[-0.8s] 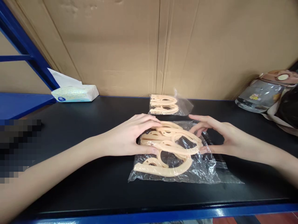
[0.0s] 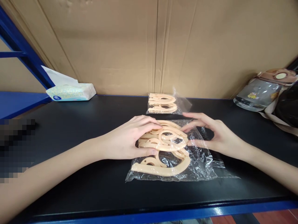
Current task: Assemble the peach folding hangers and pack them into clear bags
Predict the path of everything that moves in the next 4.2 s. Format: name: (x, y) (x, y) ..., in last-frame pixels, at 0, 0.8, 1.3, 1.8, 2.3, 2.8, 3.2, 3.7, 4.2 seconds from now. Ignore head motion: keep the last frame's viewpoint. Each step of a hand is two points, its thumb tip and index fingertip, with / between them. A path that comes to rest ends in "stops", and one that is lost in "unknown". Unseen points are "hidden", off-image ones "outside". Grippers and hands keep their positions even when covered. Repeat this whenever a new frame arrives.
clear bag of peach folding hangers: (165, 149) (175, 146) (174, 149) (171, 144) (169, 145) (178, 143) (206, 138) (220, 110) (211, 88)
left hand: (157, 154)/(164, 129) (198, 183)/(201, 146) (196, 174)/(208, 133) (195, 173)/(197, 177) (196, 187)/(188, 190) (204, 199)/(187, 191) (202, 116)/(206, 113) (174, 93)/(176, 92) (177, 97)/(178, 92)
right hand: (189, 143)/(182, 115) (204, 122)/(195, 105) (197, 144)/(187, 110) (189, 139)/(175, 117) (175, 138)/(169, 119) (190, 126)/(178, 122) (206, 125)/(199, 119) (218, 98)/(215, 93) (213, 82)/(210, 80)

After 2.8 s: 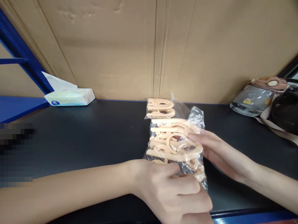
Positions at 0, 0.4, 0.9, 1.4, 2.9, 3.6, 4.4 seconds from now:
clear bag of peach folding hangers: (175, 151) (204, 145) (216, 116) (207, 95) (165, 104) (167, 103) (167, 103)
left hand: (202, 210)/(185, 201) (198, 123)/(202, 120) (172, 99)/(174, 98) (175, 103)/(176, 98) (158, 96)/(156, 96) (163, 124)/(164, 108) (164, 146)/(165, 131)
right hand: (187, 134)/(176, 129) (203, 132)/(196, 126) (214, 105)/(211, 100) (209, 89)/(206, 87) (162, 111)/(161, 97) (173, 125)/(163, 110) (173, 146)/(168, 126)

